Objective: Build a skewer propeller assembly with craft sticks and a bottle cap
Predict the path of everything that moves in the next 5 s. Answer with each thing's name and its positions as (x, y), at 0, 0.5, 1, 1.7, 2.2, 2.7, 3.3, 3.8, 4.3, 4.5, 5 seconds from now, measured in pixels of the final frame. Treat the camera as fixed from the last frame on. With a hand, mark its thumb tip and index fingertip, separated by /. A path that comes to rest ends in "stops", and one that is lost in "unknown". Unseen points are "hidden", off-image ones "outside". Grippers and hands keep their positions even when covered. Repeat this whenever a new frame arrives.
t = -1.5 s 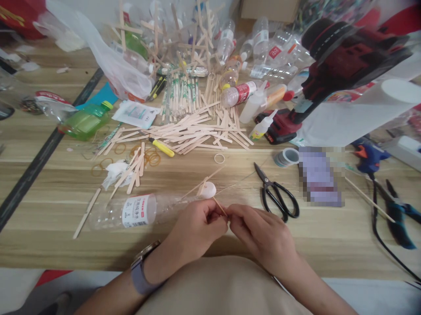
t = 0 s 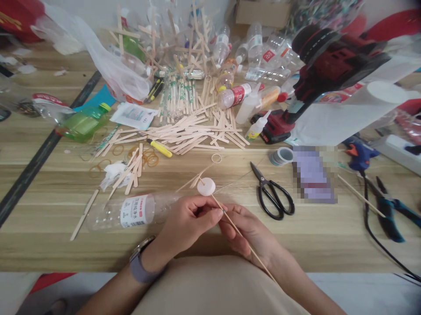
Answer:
left hand: (222, 210)/(225, 215) (220, 208)/(215, 217) (224, 209)/(218, 219) (222, 197)/(216, 213) (225, 200)/(221, 215) (224, 199)/(220, 214) (228, 201)/(225, 218) (232, 206)/(230, 225) (232, 206)/(232, 220) (229, 203)/(232, 217) (231, 204)/(234, 216)
right hand: (217, 206)/(224, 229) (230, 206)/(226, 204) (228, 222)/(222, 225) (232, 219)/(225, 228) (231, 213)/(227, 233) (234, 220)/(231, 229) (231, 211)/(230, 233) (231, 213)/(229, 230) (231, 209)/(228, 228) (234, 207)/(226, 225) (229, 209)/(226, 219)

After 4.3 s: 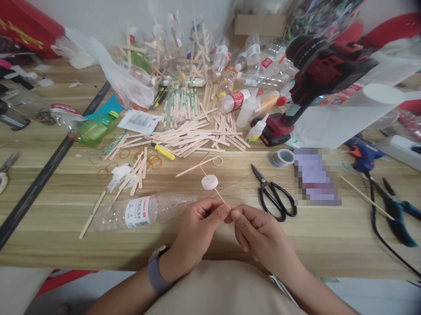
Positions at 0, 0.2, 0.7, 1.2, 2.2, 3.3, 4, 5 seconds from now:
left hand: (232, 204)/(232, 218) (229, 202)/(232, 216) (230, 203)/(234, 215) (230, 204)/(229, 220) (227, 207)/(230, 219) (227, 203)/(228, 212) (224, 207)/(222, 215) (227, 208)/(226, 219)
right hand: (230, 207)/(228, 227) (233, 206)/(227, 224) (228, 208)/(227, 218) (231, 200)/(232, 209) (235, 199)/(234, 210) (221, 206)/(227, 220) (232, 221)/(225, 229) (239, 207)/(231, 214)

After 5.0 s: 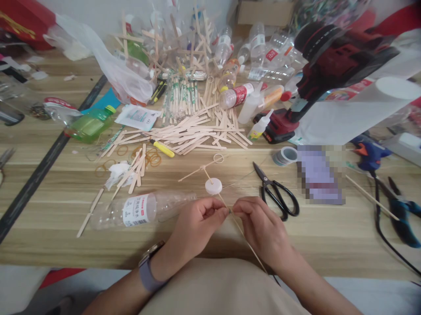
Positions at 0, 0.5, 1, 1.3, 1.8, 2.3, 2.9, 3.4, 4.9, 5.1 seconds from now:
wooden skewer with white cap and craft-stick propeller: (213, 186) (223, 194) (219, 193) (213, 190) (207, 192) (205, 189) (207, 190) (208, 189) (202, 179) (209, 183)
thin metal wire: (233, 185) (238, 189) (235, 187) (231, 186) (229, 186) (223, 192) (228, 186) (229, 185) (220, 185) (224, 188)
left hand: (229, 209)/(227, 220) (229, 213)/(232, 227) (227, 212)/(230, 220) (223, 209)/(222, 216) (221, 206)/(215, 215) (222, 204)/(212, 210) (223, 204)/(221, 213) (223, 203)/(223, 211) (216, 184)/(212, 200) (221, 190)/(215, 203)
right hand: (240, 208)/(233, 214) (231, 205)/(230, 217) (232, 206)/(230, 219) (231, 218)/(234, 226) (227, 218)/(235, 226) (230, 197)/(222, 193) (220, 200)/(223, 209) (217, 206)/(220, 214) (227, 193)/(219, 193) (232, 190)/(226, 194)

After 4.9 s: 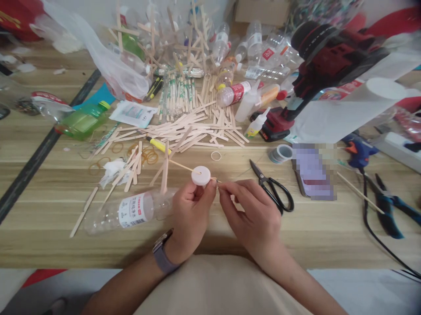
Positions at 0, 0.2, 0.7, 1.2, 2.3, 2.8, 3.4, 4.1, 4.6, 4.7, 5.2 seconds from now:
wooden skewer with white cap and craft-stick propeller: (201, 176) (208, 180) (200, 173) (202, 179) (202, 178) (209, 183) (208, 187) (198, 180) (197, 176) (200, 177) (201, 178)
thin metal wire: (218, 182) (222, 185) (218, 180) (225, 190) (222, 186) (224, 189) (229, 188) (227, 189) (226, 186) (226, 188) (224, 188)
left hand: (214, 181)/(210, 197) (219, 186)/(213, 200) (215, 182)/(215, 188) (221, 191)/(224, 195) (217, 186)/(218, 190) (221, 193)/(220, 199) (228, 200)/(230, 204) (225, 201)/(227, 206) (223, 191)/(219, 200) (226, 192)/(220, 203) (230, 196)/(220, 208)
right hand: (225, 189)/(218, 190) (230, 187)/(224, 190) (220, 182)/(221, 186) (221, 192)/(223, 199) (228, 194)/(223, 196) (225, 190)/(226, 197) (225, 199)/(230, 209) (221, 204)/(226, 211) (232, 204)/(230, 200) (234, 201)/(232, 204) (228, 201)/(232, 210)

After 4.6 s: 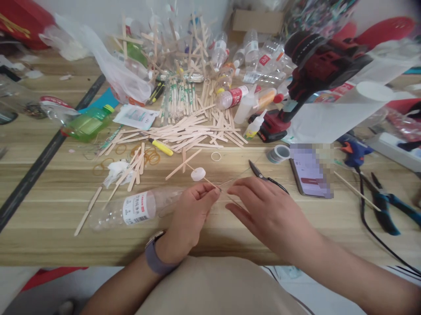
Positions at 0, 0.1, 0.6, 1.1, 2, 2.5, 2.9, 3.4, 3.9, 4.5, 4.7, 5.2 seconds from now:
wooden skewer with white cap and craft-stick propeller: (198, 174) (200, 175) (201, 176) (200, 177) (203, 179) (204, 179) (204, 179) (206, 179) (205, 179) (207, 181) (207, 183) (206, 187)
left hand: (223, 188)/(219, 197) (225, 189)/(219, 200) (229, 192)/(220, 204) (226, 191)/(220, 203) (229, 195)/(220, 208) (228, 196)/(222, 208) (227, 195)/(222, 207) (228, 197)/(223, 211) (228, 199)/(222, 208) (231, 200)/(230, 209) (232, 203)/(232, 210) (231, 209)/(229, 219)
right hand: (231, 200)/(229, 197) (233, 198)/(231, 201) (228, 198)/(231, 206) (231, 195)/(232, 200) (230, 200)/(227, 206) (231, 200)/(229, 207) (236, 198)/(235, 204) (230, 202)/(235, 209) (231, 204)/(232, 215) (231, 202)/(236, 206) (234, 202)/(237, 205) (233, 207)/(238, 210)

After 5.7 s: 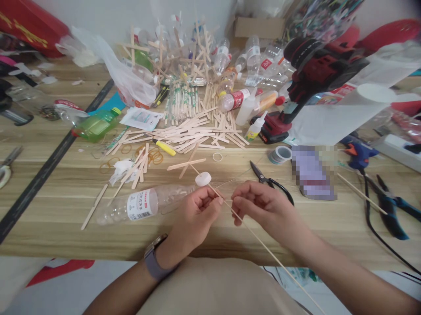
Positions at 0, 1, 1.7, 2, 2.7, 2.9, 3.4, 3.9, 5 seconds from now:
wooden skewer with white cap and craft-stick propeller: (203, 179) (205, 177) (206, 176) (205, 181) (193, 186) (193, 186) (188, 186) (189, 176) (227, 177)
thin metal wire: (226, 184) (227, 182) (227, 182) (227, 182) (225, 183) (225, 182) (225, 182) (225, 179) (230, 173)
clear plastic bottle with white label: (142, 204) (142, 204) (142, 204) (142, 204) (142, 203) (143, 201) (143, 201) (145, 194) (150, 186)
left hand: (223, 199)/(222, 207) (225, 197)/(221, 207) (224, 198)/(224, 204) (222, 200)/(227, 195) (228, 205)/(231, 205) (228, 204)/(231, 206) (227, 202)/(229, 202) (218, 194)/(225, 187) (220, 177)/(226, 178)
right hand: (232, 198)/(235, 205) (232, 207)/(227, 204) (236, 206)/(228, 203) (238, 208)/(230, 204) (242, 208)/(232, 203) (242, 207)/(230, 202) (235, 203)/(230, 203) (236, 199)/(229, 200) (232, 185)/(229, 186)

